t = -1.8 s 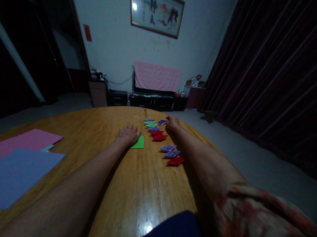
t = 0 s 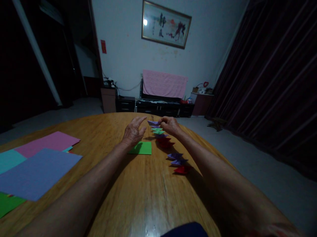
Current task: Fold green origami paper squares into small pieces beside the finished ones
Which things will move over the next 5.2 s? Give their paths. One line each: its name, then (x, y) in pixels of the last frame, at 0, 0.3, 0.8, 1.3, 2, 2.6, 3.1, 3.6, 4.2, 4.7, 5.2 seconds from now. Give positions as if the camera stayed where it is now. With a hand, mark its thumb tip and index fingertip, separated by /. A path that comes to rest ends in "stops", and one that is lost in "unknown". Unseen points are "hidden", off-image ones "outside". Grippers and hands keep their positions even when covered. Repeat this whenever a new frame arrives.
purple origami boat: (154, 123) (143, 125) (138, 130) (137, 133) (134, 135) (133, 136) (134, 133) (136, 134) (137, 135) (137, 135) (144, 129)
left hand: (144, 127)/(147, 117) (139, 127)/(141, 126) (137, 131)/(136, 132) (136, 133)/(136, 133) (136, 135)/(137, 129) (134, 137)/(136, 131) (131, 134)/(132, 130) (130, 135)/(133, 134) (130, 136)/(132, 136) (130, 136)/(133, 136) (131, 137)/(133, 127)
right hand: (162, 124)/(157, 123) (149, 124)/(145, 125) (139, 132)/(139, 132) (139, 134)/(137, 133) (134, 136)/(135, 133) (136, 136)/(135, 134) (141, 134)/(140, 133) (141, 135)/(140, 134) (145, 133)/(143, 132) (145, 134)/(144, 135) (154, 127)/(151, 128)

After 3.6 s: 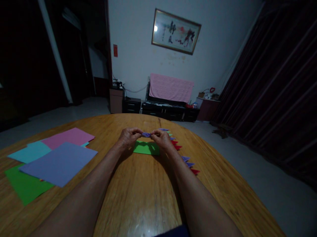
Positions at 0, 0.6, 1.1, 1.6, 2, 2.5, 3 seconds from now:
purple origami boat: (147, 135) (147, 135) (148, 136) (154, 130) (174, 130) (176, 133) (175, 133)
folded green paper: (147, 149) (147, 149) (147, 149) (147, 149) (150, 148) (148, 145) (145, 142)
left hand: (142, 135)/(144, 135) (142, 136)/(144, 136) (142, 137)/(144, 136) (141, 138)/(143, 128) (152, 145)/(153, 143) (154, 144)/(154, 145) (158, 143)/(156, 145)
right hand: (151, 136)/(151, 135) (155, 135)/(153, 134) (155, 135)/(153, 137) (163, 129)/(160, 130) (182, 132)/(179, 133) stops

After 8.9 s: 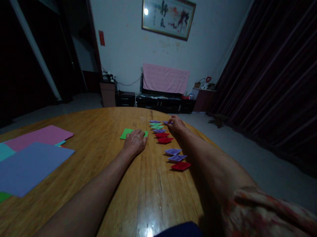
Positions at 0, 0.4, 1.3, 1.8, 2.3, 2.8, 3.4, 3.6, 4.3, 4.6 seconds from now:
right hand: (167, 124)/(168, 124) (169, 124)/(168, 124) (168, 123)/(167, 124) (167, 123)/(167, 124) (165, 123)/(167, 124) (165, 123)/(167, 124) (175, 125)/(173, 128) (177, 130)/(175, 132) (177, 148)/(177, 150) (177, 150)/(177, 151)

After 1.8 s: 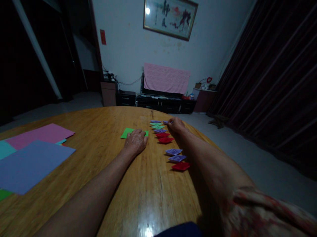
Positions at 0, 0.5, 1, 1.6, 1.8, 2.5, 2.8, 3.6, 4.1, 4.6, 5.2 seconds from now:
purple origami boat: (174, 152) (174, 152) (174, 152) (174, 152) (174, 152) (173, 151) (173, 151) (175, 128) (170, 127) stops
right hand: (168, 123)/(168, 124) (166, 123)/(168, 124) (165, 123)/(168, 124) (176, 126)/(174, 128) (177, 130)/(175, 133) (177, 148)/(177, 150) (178, 150)/(177, 151) (179, 129)/(179, 131) (175, 126)/(175, 128) (174, 129)/(171, 128) unknown

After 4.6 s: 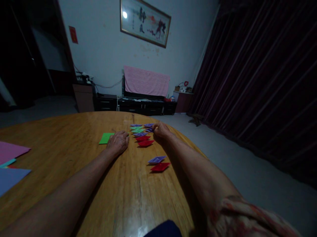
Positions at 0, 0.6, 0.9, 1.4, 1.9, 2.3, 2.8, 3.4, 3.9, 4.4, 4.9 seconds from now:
folded green paper: (111, 138) (111, 138) (111, 138) (111, 138) (111, 138) (111, 138) (111, 138) (111, 138) (111, 138) (111, 138) (105, 150)
left hand: (128, 136)/(129, 138) (129, 136)/(129, 137) (129, 136)/(129, 138) (129, 137)/(129, 138) (128, 137)/(129, 137) (129, 136)/(129, 137) (128, 136)/(129, 137) (129, 136)/(129, 137) (129, 136)/(129, 138) (128, 139)/(128, 141) (123, 150)/(128, 147)

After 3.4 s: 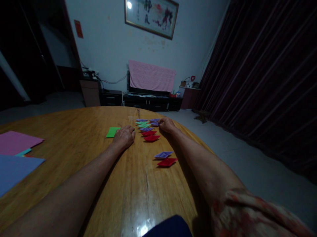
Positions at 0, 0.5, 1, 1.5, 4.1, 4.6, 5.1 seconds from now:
purple origami boat: (163, 155) (163, 155) (163, 155) (163, 155) (157, 127) stops
folded green paper: (117, 132) (117, 132) (117, 132) (111, 143) (113, 136) stops
left hand: (134, 131)/(135, 132) (134, 131)/(134, 133) (133, 133)/(133, 135) (129, 144)/(134, 141) (134, 136)/(134, 136) stops
right hand: (161, 125)/(158, 124) (161, 126)/(157, 124) (164, 126)/(162, 125) (164, 142)/(164, 143) (159, 126)/(160, 128) (160, 126)/(161, 129) (162, 125)/(162, 128)

